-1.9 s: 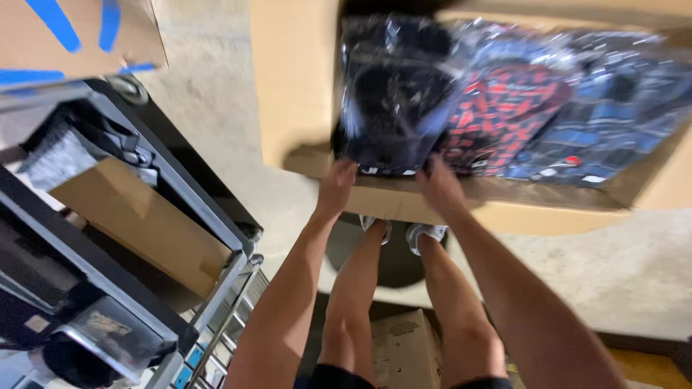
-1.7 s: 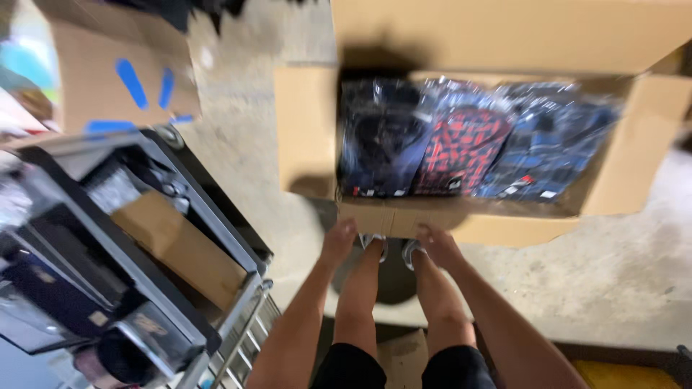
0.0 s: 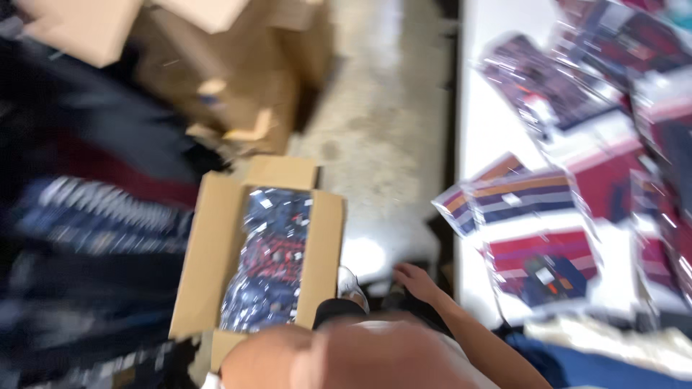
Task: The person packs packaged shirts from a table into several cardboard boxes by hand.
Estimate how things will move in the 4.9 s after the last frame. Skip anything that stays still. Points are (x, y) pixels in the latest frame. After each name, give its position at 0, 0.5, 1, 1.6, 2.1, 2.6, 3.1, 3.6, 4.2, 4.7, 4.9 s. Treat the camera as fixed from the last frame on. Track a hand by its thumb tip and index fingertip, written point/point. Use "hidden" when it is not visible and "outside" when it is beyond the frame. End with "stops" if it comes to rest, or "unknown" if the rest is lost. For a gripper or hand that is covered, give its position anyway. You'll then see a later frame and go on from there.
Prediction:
bagged maroon striped polo shirt: (535, 240) (535, 240) (533, 234) (587, 220) (559, 153) (420, 98) (373, 51) outside outside outside outside
left hand: (429, 278)/(448, 258) (399, 230)/(402, 231) (408, 211)/(413, 215) (473, 171)/(473, 180) (474, 141)/(477, 135) (374, 104)/(374, 111) (338, 70)/(340, 80) outside outside outside (142, 9)/(111, 1)
right hand: (393, 271)/(392, 265) (459, 261)/(456, 259) (498, 277)/(485, 282) (557, 251)/(578, 256) (600, 169)/(607, 149) (455, 103)/(466, 112) (411, 51)/(420, 50) outside outside outside outside

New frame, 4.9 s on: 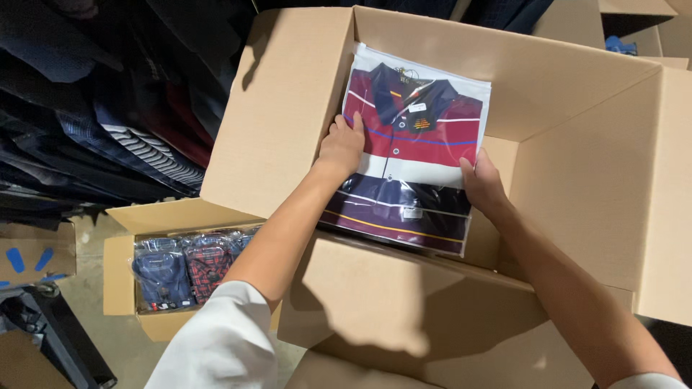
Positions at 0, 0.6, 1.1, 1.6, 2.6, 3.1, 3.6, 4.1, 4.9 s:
bagged maroon striped polo shirt: (409, 153) (405, 155) (414, 141) (563, 270) hidden hidden hidden hidden hidden
left hand: (358, 155)/(355, 114) (389, 192)/(380, 137) (461, 172)/(460, 148) outside outside outside outside outside outside
right hand: (461, 156)/(466, 158) (436, 162)/(451, 171) (496, 194)/(497, 191) outside outside outside outside outside outside

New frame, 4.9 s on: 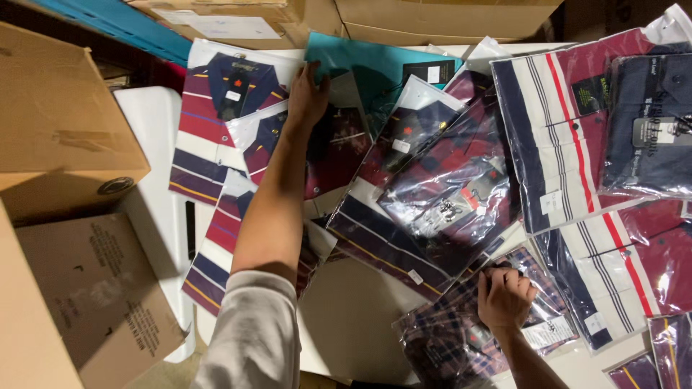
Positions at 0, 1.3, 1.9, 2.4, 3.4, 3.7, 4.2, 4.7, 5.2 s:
bagged teal polo shirt: (373, 70) outside outside outside outside outside outside outside outside
left hand: (325, 80)/(317, 61) outside outside outside outside outside outside outside outside
right hand: (482, 276)/(492, 278) (494, 284)/(483, 282) outside outside outside outside outside outside outside/(10, 331)

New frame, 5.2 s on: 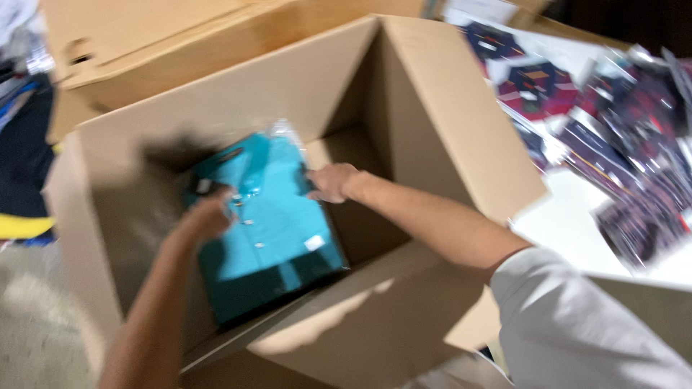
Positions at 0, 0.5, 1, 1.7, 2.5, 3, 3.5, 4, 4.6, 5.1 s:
bagged teal polo shirt: (263, 227) (272, 212) (272, 212) (272, 212) hidden hidden hidden hidden hidden hidden
bagged maroon striped polo shirt: (530, 140) (530, 140) (530, 140) (499, 172) (548, 176) outside outside outside outside outside
left hand: (241, 217)/(238, 190) (587, 247)/(595, 243) (585, 244)/(584, 238) (468, 163)/(460, 154) (514, 160)/(502, 166) (667, 224)/(656, 223) outside outside outside outside
right hand: (306, 197)/(313, 182) (606, 226)/(587, 212) (626, 315)/(605, 309) (528, 216)/(521, 216) (548, 207)/(541, 220) outside outside outside outside outside

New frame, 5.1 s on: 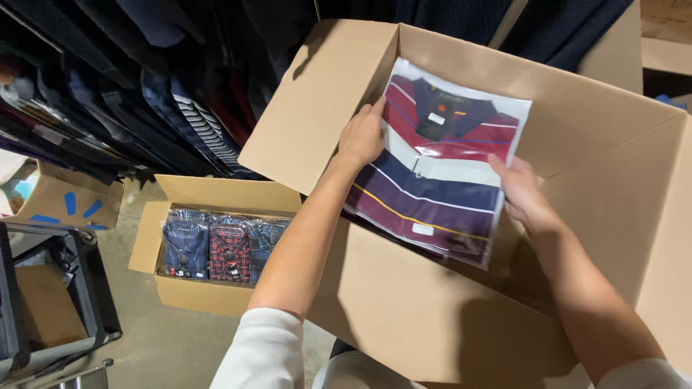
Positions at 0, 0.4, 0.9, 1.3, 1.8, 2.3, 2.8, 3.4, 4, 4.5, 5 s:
bagged maroon striped polo shirt: (438, 164) (436, 164) (408, 194) hidden hidden hidden hidden hidden hidden hidden hidden
bagged pink plaid shirt: outside outside outside outside outside outside outside outside outside (157, 337) (155, 318)
left hand: (379, 132)/(382, 97) (386, 178)/(376, 156) (305, 241)/(308, 220) outside outside outside outside outside outside (137, 363)/(137, 352) (144, 327)/(147, 323)
right hand: (486, 151)/(482, 156) (460, 181)/(473, 204) (347, 202)/(340, 194) outside outside outside outside outside outside (195, 328)/(209, 309) (193, 324)/(201, 322)

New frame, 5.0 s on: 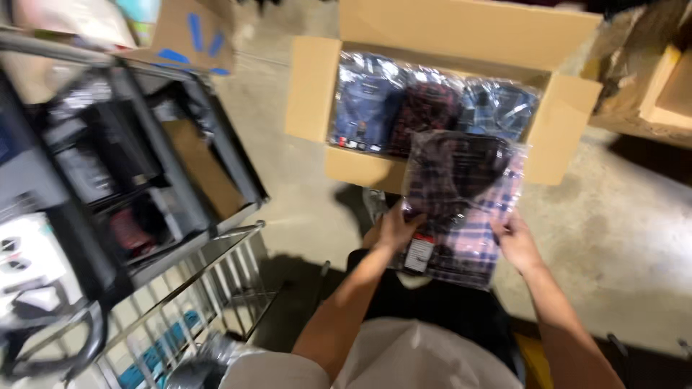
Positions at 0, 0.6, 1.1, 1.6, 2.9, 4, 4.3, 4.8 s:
bagged pink plaid shirt: (460, 207) (433, 114) (429, 117) (416, 124) hidden hidden hidden hidden
left hand: (428, 214)/(415, 207) (405, 127)/(403, 126) (394, 138)/(390, 134) (375, 191)/(381, 186) outside outside outside outside
right hand: (494, 216)/(494, 213) (453, 130)/(457, 127) (444, 146)/(453, 144) (412, 186)/(409, 184) outside outside outside outside

